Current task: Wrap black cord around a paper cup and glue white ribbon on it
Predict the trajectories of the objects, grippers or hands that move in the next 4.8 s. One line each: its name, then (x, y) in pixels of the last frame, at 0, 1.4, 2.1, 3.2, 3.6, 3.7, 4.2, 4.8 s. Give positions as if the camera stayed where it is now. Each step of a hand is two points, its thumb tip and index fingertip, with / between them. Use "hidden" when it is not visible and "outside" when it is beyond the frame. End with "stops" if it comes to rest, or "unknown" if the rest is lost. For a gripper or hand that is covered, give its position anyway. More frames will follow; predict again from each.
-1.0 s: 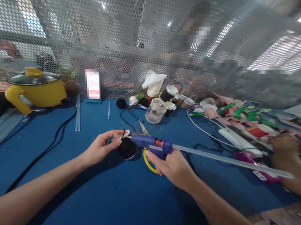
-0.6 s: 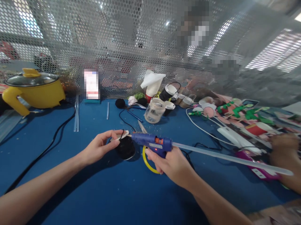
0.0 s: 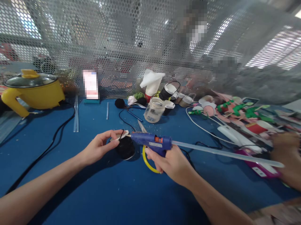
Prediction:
paper cup wrapped in black cord: (125, 146) (126, 145) (126, 145) (126, 146) (125, 145) (126, 145) (121, 138) (125, 145)
blue hot glue gun: (153, 142) (155, 138) (155, 138) (155, 140) (160, 134) (161, 132) (162, 133) (166, 138)
black cord: (122, 133) (122, 133) (122, 133) (122, 133) (121, 132) (121, 132) (123, 129) (130, 133)
left hand: (121, 140)/(118, 145) (121, 140)/(118, 145) (121, 140)/(118, 144) (121, 141)/(117, 145) (120, 139)/(116, 144) (120, 139)/(116, 144) (120, 142)/(119, 142) (177, 175)/(189, 168)
right hand: (146, 149)/(155, 163) (147, 145)/(153, 156) (148, 146)/(156, 159) (147, 147)/(153, 158) (151, 142)/(149, 149) (152, 141)/(149, 146) (153, 139)/(147, 142) unknown

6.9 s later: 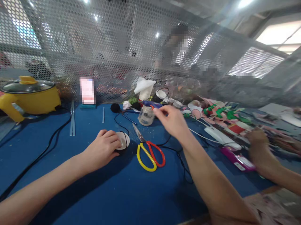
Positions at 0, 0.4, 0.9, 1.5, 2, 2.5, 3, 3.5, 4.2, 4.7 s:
paper cup wrapped in black cord: (122, 142) (124, 145) (126, 152) (128, 153) (127, 152) (126, 156) (123, 156) (123, 158) (129, 160) (128, 156)
black cord: (125, 134) (128, 136) (132, 134) (131, 133) (130, 134) (128, 137) (127, 137) (127, 138) (120, 142) (121, 140)
left hand: (118, 152)/(120, 149) (120, 150)/(120, 150) (125, 152)/(124, 151) (123, 153)/(124, 152) (122, 150)/(122, 151) (128, 146)/(125, 149) (123, 147)/(121, 150) (125, 146)/(121, 151) (128, 154)/(123, 158) (126, 152)/(122, 155)
right hand: (153, 110)/(155, 115) (130, 129)/(128, 139) (132, 134)/(135, 138) (134, 134)/(135, 137) (132, 135)/(134, 138) (128, 140)/(132, 143) (129, 139)/(132, 144) (128, 141)/(131, 144) (112, 129)/(114, 130) (158, 103)/(160, 113)

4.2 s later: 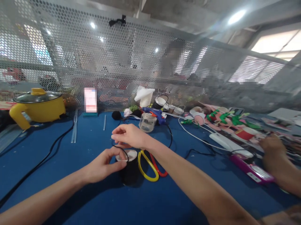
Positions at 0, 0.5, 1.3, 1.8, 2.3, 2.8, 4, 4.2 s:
paper cup wrapped in black cord: (128, 167) (128, 163) (126, 154) stops
blue hot glue gun: (156, 114) (157, 115) (154, 128) (152, 151) (150, 153) (150, 152) (151, 151) (149, 153)
black cord: (120, 148) (121, 145) (118, 141) stops
left hand: (127, 161)/(123, 165) (125, 158)/(121, 161) (124, 148)/(119, 153) stops
right hand: (113, 135)/(114, 135) (158, 109)/(160, 119) (151, 142)/(146, 140) (145, 158)/(150, 167) (144, 159)/(144, 161) stops

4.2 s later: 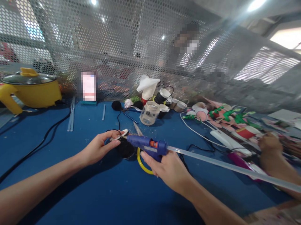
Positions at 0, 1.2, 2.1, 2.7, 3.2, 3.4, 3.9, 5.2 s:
blue hot glue gun: (150, 146) (152, 139) (152, 138) (152, 140) (152, 139) (155, 134) (163, 104) (159, 107)
right hand: (143, 151)/(143, 155) (145, 146)/(151, 157) (145, 145)/(150, 155) (145, 146)/(150, 156) (145, 146)/(149, 156) (148, 142)/(152, 155) (159, 105)/(159, 111) (160, 105)/(163, 109)

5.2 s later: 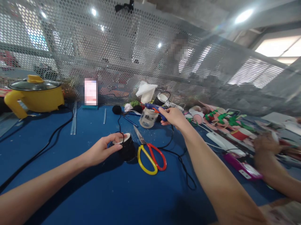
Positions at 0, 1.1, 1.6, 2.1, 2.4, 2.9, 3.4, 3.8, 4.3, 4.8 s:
paper cup wrapped in black cord: (127, 148) (127, 147) (127, 148) (126, 149) (125, 150) (125, 153) (124, 153) (124, 155) (123, 155) (128, 159)
black cord: (121, 133) (128, 131) (129, 131) (129, 132) (128, 133) (126, 135) (126, 135) (124, 137) (123, 137) (131, 139)
left hand: (123, 144)/(118, 147) (123, 144)/(119, 148) (122, 145)/(119, 149) (122, 149)/(120, 146) (124, 150)/(124, 144) (125, 146)/(126, 144) (125, 147)/(125, 146) (123, 145)/(122, 149) (124, 145)/(119, 149) (127, 153)/(123, 157)
right hand: (159, 109)/(162, 113) (131, 132)/(136, 136) (130, 133)/(131, 135) (129, 134)/(131, 137) (128, 135)/(129, 138) (126, 136)/(128, 139) (127, 137)/(129, 140) (126, 140)/(128, 143) (124, 140)/(127, 143) (132, 128)/(134, 131)

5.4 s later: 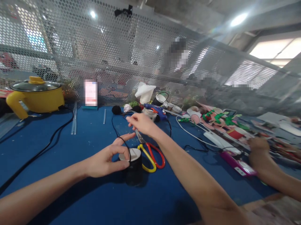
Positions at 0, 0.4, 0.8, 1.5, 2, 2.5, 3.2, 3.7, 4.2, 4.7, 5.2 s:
paper cup wrapped in black cord: (132, 166) (125, 148) (125, 149) (124, 144) (123, 143) (123, 143) (123, 143) (124, 143) (124, 143) (124, 143) hidden
blue hot glue gun: (157, 111) (157, 111) (156, 108) (150, 137) (145, 144) (146, 143) (145, 144) (147, 141) (148, 137) (147, 139) (146, 142)
black cord: (123, 140) (117, 132) (117, 132) (116, 131) (115, 132) (116, 131) (116, 132) (116, 131) (116, 131) (116, 132) hidden
left hand: (130, 162)/(125, 166) (123, 146)/(120, 149) (123, 147)/(120, 150) (121, 140)/(117, 141) stops
right hand: (127, 118)/(131, 124) (158, 107)/(163, 114) (154, 111)/(156, 114) (143, 144)/(147, 152) (140, 148)/(138, 148) (141, 148)/(139, 147) (140, 149)/(138, 146) (140, 147)/(139, 147) (142, 143)/(151, 153) (142, 144)/(147, 153) (140, 148)/(141, 152)

